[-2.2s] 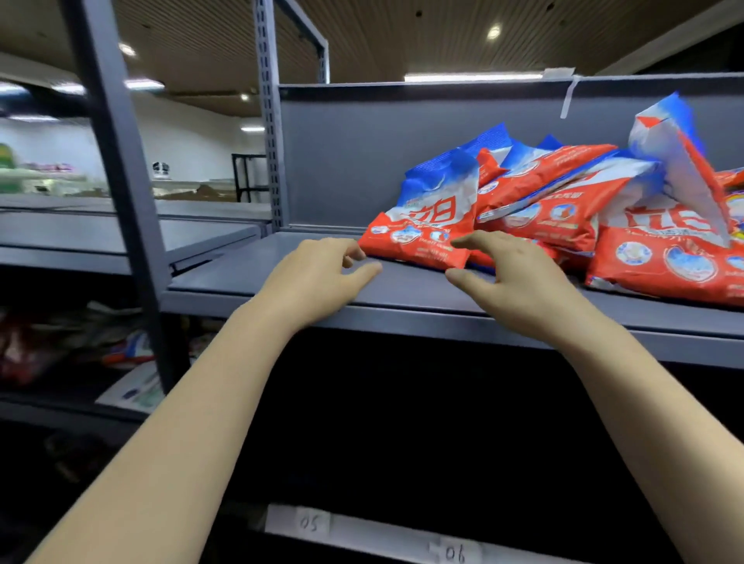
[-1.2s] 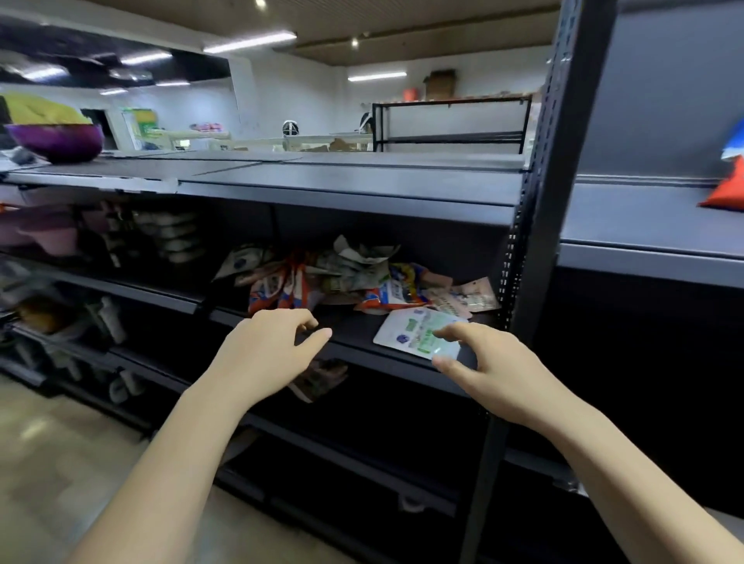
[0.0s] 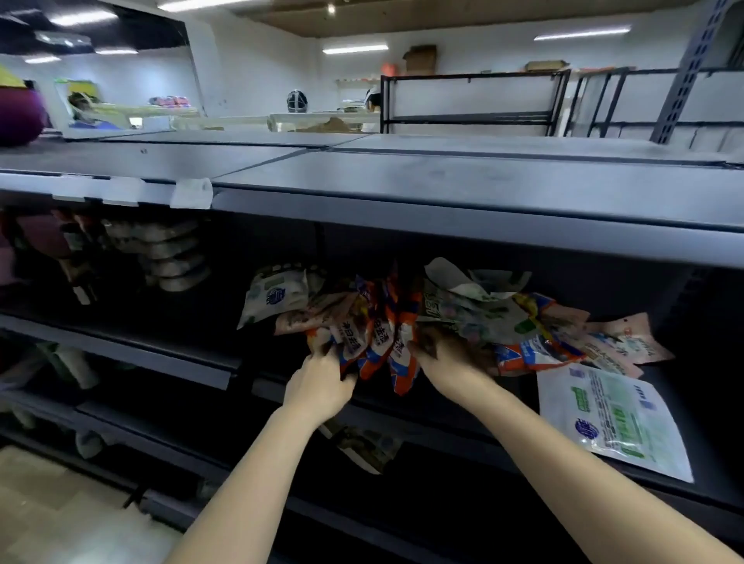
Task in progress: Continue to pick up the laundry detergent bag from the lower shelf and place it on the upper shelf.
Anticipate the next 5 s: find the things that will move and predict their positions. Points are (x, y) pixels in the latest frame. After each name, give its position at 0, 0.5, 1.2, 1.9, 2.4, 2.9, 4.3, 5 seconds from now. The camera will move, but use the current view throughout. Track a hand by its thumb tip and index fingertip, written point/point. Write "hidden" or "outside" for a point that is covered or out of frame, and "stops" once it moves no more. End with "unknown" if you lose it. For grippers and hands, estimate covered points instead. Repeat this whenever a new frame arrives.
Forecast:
orange Tide detergent bag: (351, 335) (361, 318) (361, 315) (316, 349) (375, 346) outside hidden hidden
orange Tide detergent bag: (403, 347) (405, 346) (409, 371) (406, 409) (484, 454) hidden hidden hidden
left hand: (356, 368)/(347, 346) (362, 360)/(341, 321) (349, 349)/(341, 321) (299, 354)/(300, 354) (327, 330)/(344, 341) outside unknown
right hand: (406, 339)/(416, 331) (407, 341)/(411, 339) (420, 372)/(419, 388) (437, 408)/(427, 421) (557, 438)/(548, 510) unknown

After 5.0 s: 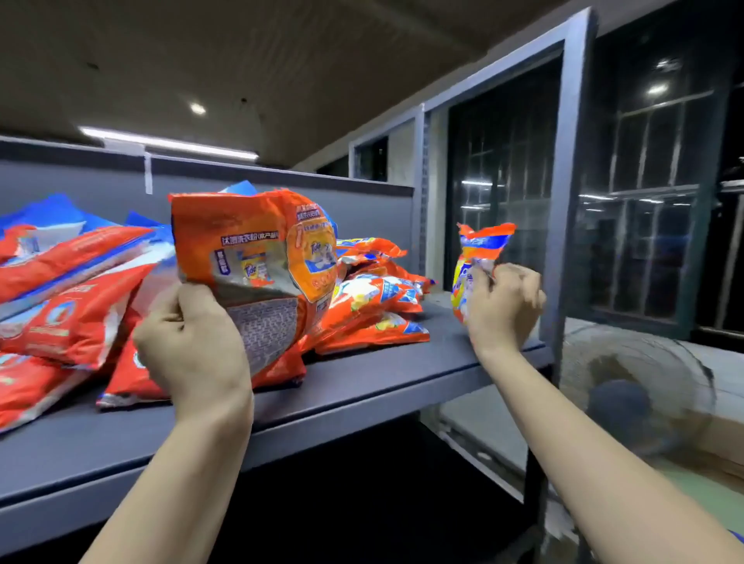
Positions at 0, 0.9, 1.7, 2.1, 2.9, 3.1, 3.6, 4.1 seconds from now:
orange Tide detergent bag: (256, 281) (367, 238) (346, 243) stops
orange Tide detergent bag: (479, 271) (443, 294) (445, 321) stops
left hand: (192, 290)/(216, 325) (358, 252)/(350, 238) (291, 327)/(275, 320) outside unknown
right hand: (482, 267)/(487, 278) (409, 309)/(413, 292) (374, 351)/(371, 333) (199, 516)/(193, 466) unknown

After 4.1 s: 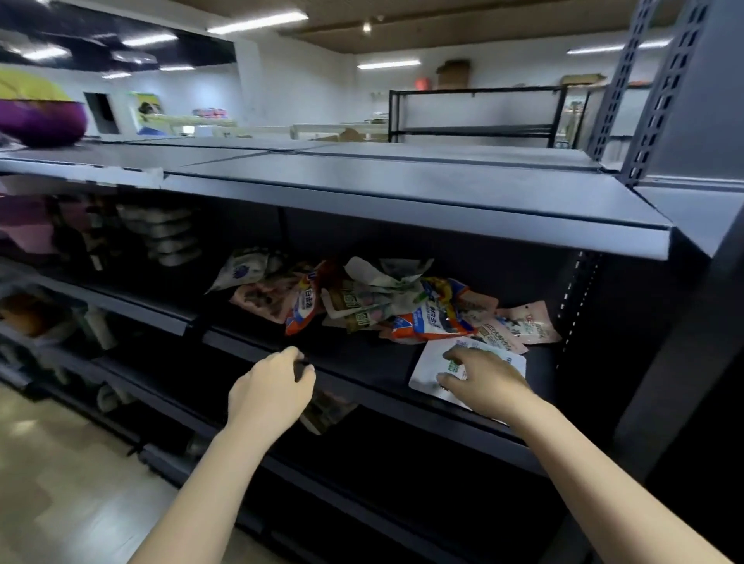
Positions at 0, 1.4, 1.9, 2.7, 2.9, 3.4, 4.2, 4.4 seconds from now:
orange Tide detergent bag: (303, 302) (297, 273) (275, 279) (383, 341) (463, 373) outside hidden hidden
orange Tide detergent bag: (434, 314) (452, 288) (465, 296) (602, 391) outside hidden hidden hidden
left hand: (310, 355)/(302, 347) (288, 287)/(285, 280) (252, 298)/(255, 297) (332, 335)/(346, 344) (394, 351)/(411, 364) outside unknown
right hand: (437, 373)/(442, 354) (468, 277)/(473, 289) (491, 290)/(489, 295) (698, 426)/(673, 421) outside unknown

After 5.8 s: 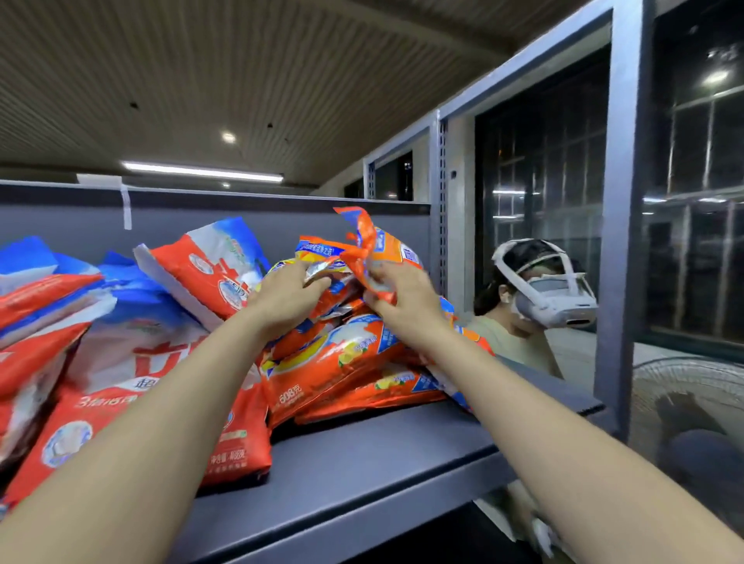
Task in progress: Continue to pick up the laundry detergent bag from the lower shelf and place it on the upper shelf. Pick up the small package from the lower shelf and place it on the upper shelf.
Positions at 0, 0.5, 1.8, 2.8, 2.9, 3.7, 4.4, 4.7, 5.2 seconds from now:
orange Tide detergent bag: (314, 270) (297, 264) (281, 289) (281, 289) (281, 289) hidden hidden hidden hidden
orange Tide detergent bag: (384, 258) (406, 268) (431, 302) hidden hidden hidden hidden hidden hidden
left hand: (325, 278)/(314, 271) (318, 309)/(282, 264) (277, 390)/(257, 394) unknown
right hand: (371, 288)/(372, 268) (381, 301)/(393, 269) (402, 369)/(399, 330) unknown

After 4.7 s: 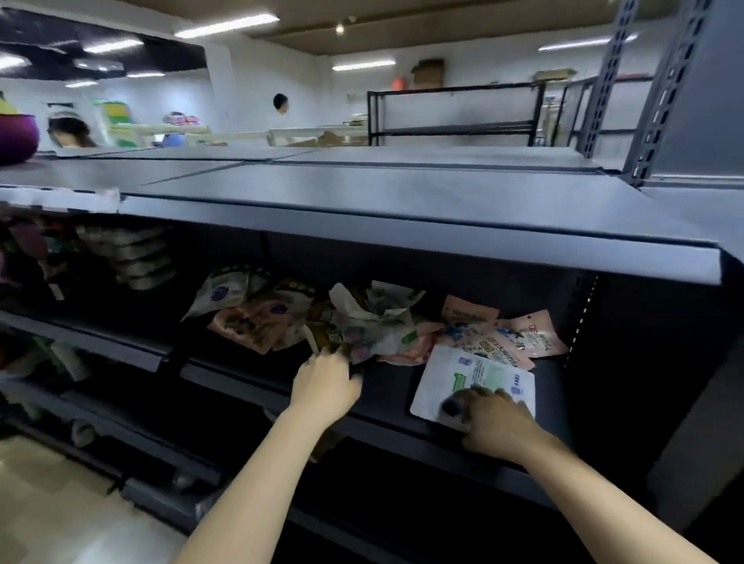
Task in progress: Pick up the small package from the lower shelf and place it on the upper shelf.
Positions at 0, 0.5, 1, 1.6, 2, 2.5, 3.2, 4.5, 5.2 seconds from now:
white and green detergent pouch: (474, 388) (474, 377) (478, 345) (516, 339) (687, 384) hidden outside outside outside
white and green detergent pouch: (355, 316) (349, 311) (317, 302) (408, 311) (470, 389) outside outside outside outside
left hand: (358, 367)/(351, 355) (353, 339)/(350, 325) (314, 334)/(319, 314) (358, 299)/(357, 311) (444, 345)/(420, 359) outside unknown
right hand: (463, 440)/(452, 403) (470, 402)/(462, 370) (482, 347)/(478, 327) (555, 360)/(560, 358) outside unknown

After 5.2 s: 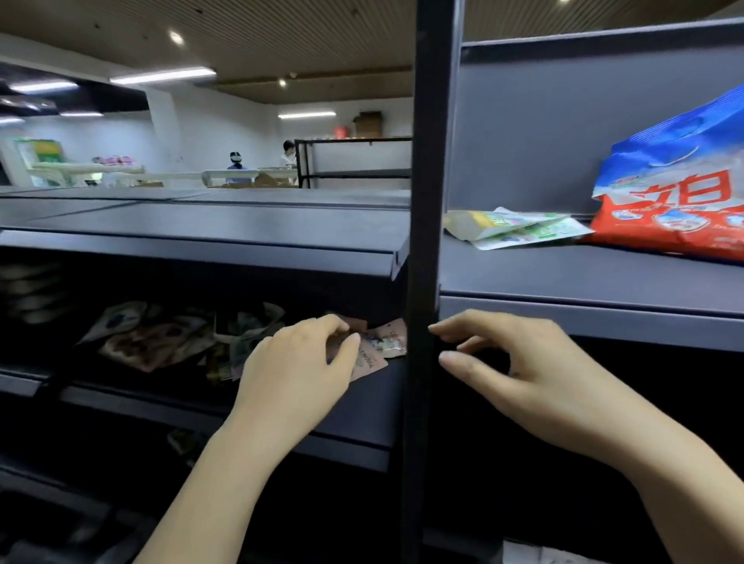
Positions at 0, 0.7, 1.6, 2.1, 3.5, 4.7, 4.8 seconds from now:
white and green detergent pouch: (242, 355) (242, 355) (254, 352) (264, 344) (511, 293) (545, 166) (539, 209)
white and green detergent pouch: hidden (214, 318) (236, 320) (221, 320) (275, 381) (533, 136) (533, 113)
left hand: (356, 330)/(353, 328) (223, 337)/(226, 326) (251, 338)/(238, 318) (215, 330)/(217, 311) (289, 297)/(264, 348) (533, 88)/(527, 122) (534, 77)/(523, 106)
right hand: (441, 356)/(425, 331) (254, 359)/(260, 361) (244, 353)/(256, 368) (277, 340)/(276, 345) (604, 257)/(605, 313) (586, 160)/(573, 167) (561, 206)/(538, 207)

